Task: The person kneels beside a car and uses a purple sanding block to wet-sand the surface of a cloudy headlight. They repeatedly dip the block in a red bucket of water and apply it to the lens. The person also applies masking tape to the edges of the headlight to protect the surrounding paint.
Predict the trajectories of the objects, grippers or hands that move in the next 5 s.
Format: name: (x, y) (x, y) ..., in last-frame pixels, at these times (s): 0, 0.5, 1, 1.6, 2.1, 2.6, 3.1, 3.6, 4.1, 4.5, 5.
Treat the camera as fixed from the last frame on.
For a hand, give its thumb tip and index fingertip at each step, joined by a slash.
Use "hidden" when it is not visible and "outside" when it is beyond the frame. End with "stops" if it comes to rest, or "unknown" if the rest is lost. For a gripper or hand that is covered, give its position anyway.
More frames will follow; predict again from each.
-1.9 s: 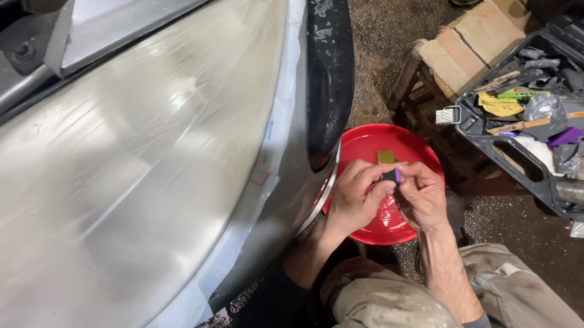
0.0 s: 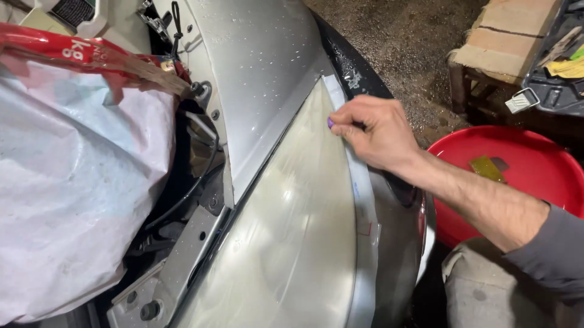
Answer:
purple sanding block wrapped in sandpaper: (331, 123) (335, 108) (332, 97) (337, 92) (334, 91) (339, 104) (337, 101) (342, 114) (350, 141) (351, 143) (344, 137)
right hand: (331, 127)/(330, 126) (337, 112)/(337, 112) (332, 101)/(331, 99) (341, 96)/(338, 90) (336, 96)/(339, 95) (341, 109)/(345, 110) (340, 106)/(342, 107) (343, 117)/(345, 117) (353, 145)/(357, 144) (355, 148)/(360, 151) (346, 142)/(351, 144)

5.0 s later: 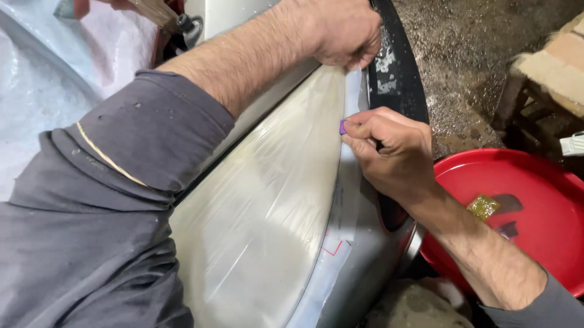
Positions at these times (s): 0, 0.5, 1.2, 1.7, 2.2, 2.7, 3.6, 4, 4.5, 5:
purple sanding block wrapped in sandpaper: (344, 127) (338, 184) (332, 216) (346, 190) (352, 146) (351, 137) (354, 59) (354, 86) (357, 119) (354, 122)
left hand: (347, 58)/(352, 66) (382, 121)/(351, 105) (370, 135)/(379, 87) (377, 145)/(389, 97) (371, 104)/(391, 69) (415, 286)/(402, 284) (390, 247)/(385, 224) (409, 256)/(384, 216) (399, 258)/(389, 223) (412, 249)/(389, 217)
right hand: (344, 133)/(350, 137) (341, 183)/(352, 200) (334, 215)/(343, 232) (349, 191)/(354, 206) (357, 153)/(359, 161) (354, 142)/(359, 143) (355, 70)/(356, 71) (356, 101)/(358, 103) (360, 116)/(366, 119) (358, 121)/(361, 125)

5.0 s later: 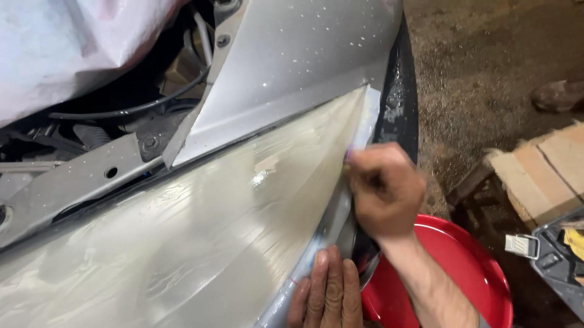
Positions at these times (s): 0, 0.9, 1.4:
purple sanding block wrapped in sandpaper: (349, 157) (315, 183) (335, 143)
left hand: (364, 297)/(350, 259) (369, 317)/(347, 260) (394, 323)/(347, 262)
right hand: (351, 157)/(354, 162) (324, 173)/(328, 179) (326, 162)/(333, 169)

